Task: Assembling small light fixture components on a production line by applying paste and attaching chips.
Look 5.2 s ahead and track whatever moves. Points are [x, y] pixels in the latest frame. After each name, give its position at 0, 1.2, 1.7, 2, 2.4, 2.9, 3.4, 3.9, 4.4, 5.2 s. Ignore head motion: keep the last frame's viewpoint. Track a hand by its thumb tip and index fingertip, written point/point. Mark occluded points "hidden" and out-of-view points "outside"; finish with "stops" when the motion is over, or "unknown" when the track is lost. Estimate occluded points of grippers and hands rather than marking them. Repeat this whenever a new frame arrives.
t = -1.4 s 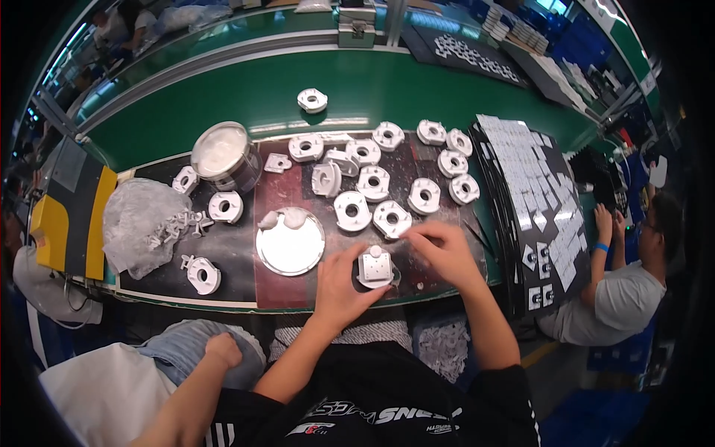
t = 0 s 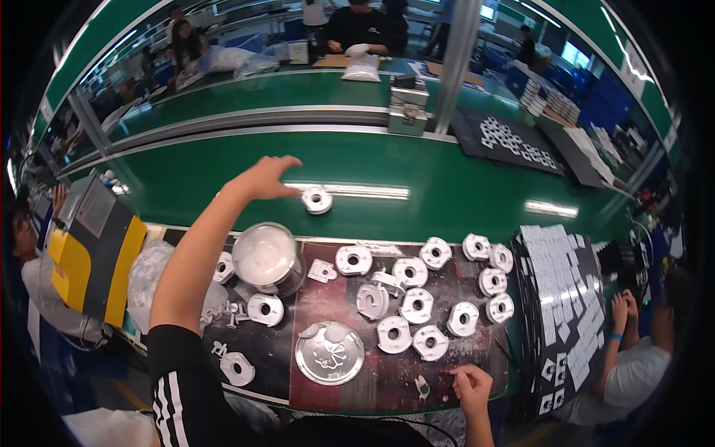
round white plastic housing: [317, 200] [397, 379] [400, 382] [400, 382] [400, 382] [396, 379] [398, 381] stops
square white chip with black lens: [546, 403] [548, 401] [441, 442] [423, 438] [421, 426] [413, 393] [405, 389] stops
left hand: [293, 196]/[294, 164] [386, 397]/[387, 357] [410, 428]/[414, 422] [404, 418]/[417, 419] [403, 411]/[422, 407] [401, 395]/[390, 357] [402, 393]/[390, 357] [402, 393]/[390, 359] stops
right hand: [458, 372]/[452, 374] [537, 404]/[555, 389] [439, 443]/[449, 429] [419, 442]/[431, 425] [414, 438]/[430, 401] [407, 398]/[410, 377] [402, 395]/[402, 375] [404, 394]/[405, 372] [405, 393]/[411, 366] [408, 394]/[411, 371]

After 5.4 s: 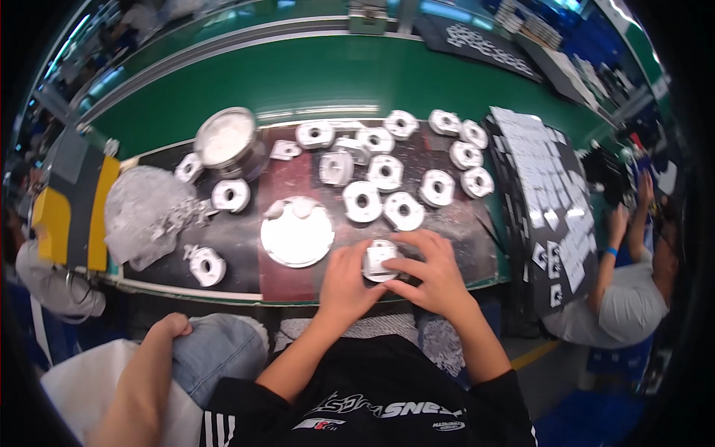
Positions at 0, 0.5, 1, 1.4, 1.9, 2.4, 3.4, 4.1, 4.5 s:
small white plastic pin: hidden hidden hidden [365, 297] [344, 241] [312, 206] [387, 277] [404, 242] [392, 237]
left hand: [386, 282]/[370, 242] [242, 243]/[233, 236] [203, 226]/[199, 223] [352, 301]/[353, 289] [335, 284]/[324, 282] [358, 286]/[357, 283] [385, 291]/[384, 279] [393, 283]/[373, 245] [392, 280]/[370, 241]
right hand: [393, 285]/[389, 262] [434, 266]/[434, 251] [428, 267]/[428, 256] [382, 302]/[379, 281] [356, 246]/[356, 237] [320, 211]/[321, 206] [386, 284]/[381, 276] [404, 237]/[401, 233] [392, 233]/[390, 230]

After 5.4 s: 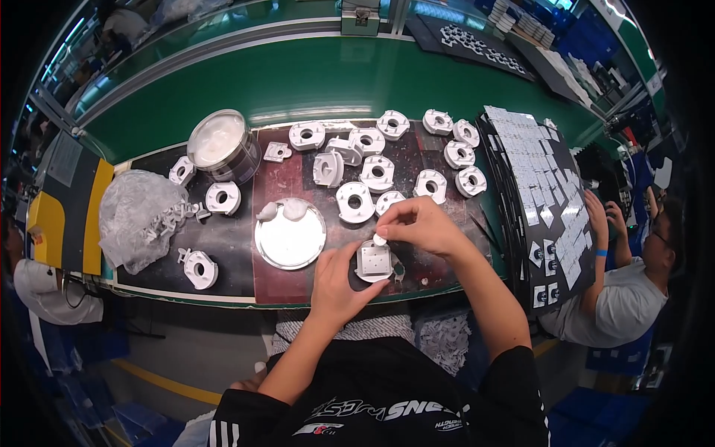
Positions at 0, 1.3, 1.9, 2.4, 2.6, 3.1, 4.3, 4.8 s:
round white plastic housing: hidden [374, 262] [378, 268] [342, 68] [344, 73] [332, 87] [318, 87] [318, 87]
square white chip with black lens: hidden [376, 259] [379, 267] [342, 65] [345, 70] [331, 84] [318, 84] [318, 84]
small white plastic pin: [380, 238] [380, 241] [379, 250] [345, 51] [348, 60] [334, 74] [320, 73] [320, 73]
round white plastic housing: [549, 124] hidden hidden hidden hidden hidden [375, 283] [367, 271]
right hand: [380, 234]/[378, 231] [377, 240]/[376, 238] [400, 227]/[396, 225] [496, 124]/[494, 129] [512, 102]/[518, 102] [496, 119]/[509, 107] [389, 302]/[399, 260] [534, 310]/[550, 303]

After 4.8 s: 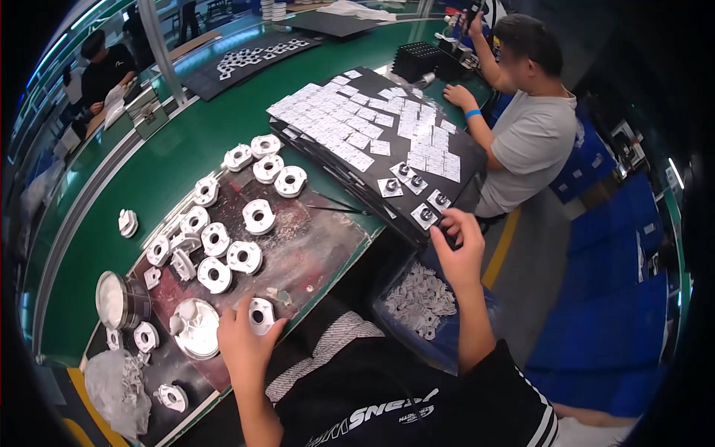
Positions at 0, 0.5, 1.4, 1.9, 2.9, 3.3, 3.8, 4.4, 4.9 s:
square white chip with black lens: [425, 216] [376, 246] [281, 288] [262, 311] [266, 313] [267, 311] [257, 311] [246, 315] [246, 315]
left hand: [282, 324]/[248, 295] [290, 322]/[287, 314] [279, 323]/[241, 306] [289, 320]/[252, 301] [291, 320]/[255, 303] [290, 321]/[255, 302] [277, 324]/[240, 303] [154, 366]/[144, 360] [182, 378]/[169, 375]
right hand: [431, 233]/[441, 215] [385, 258]/[387, 217] [292, 305]/[271, 272] [280, 320]/[258, 304] [284, 321]/[261, 309] [286, 322]/[262, 306] [295, 308]/[284, 293] [290, 314]/[275, 295] [280, 321]/[265, 305]

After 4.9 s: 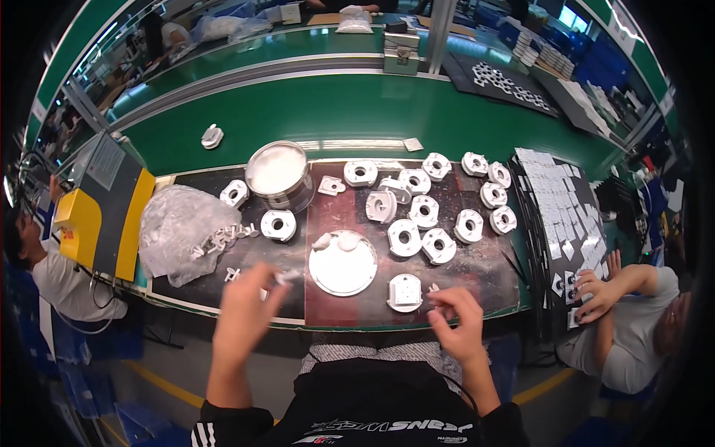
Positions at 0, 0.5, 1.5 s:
small white plastic pin: [286, 276] [362, 322] [358, 239]
left hand: [284, 288]/[274, 275] [363, 328]/[352, 323] [330, 296]/[324, 290]
right hand: [426, 315]/[430, 296] [374, 326]/[370, 316] [367, 244]/[365, 239]

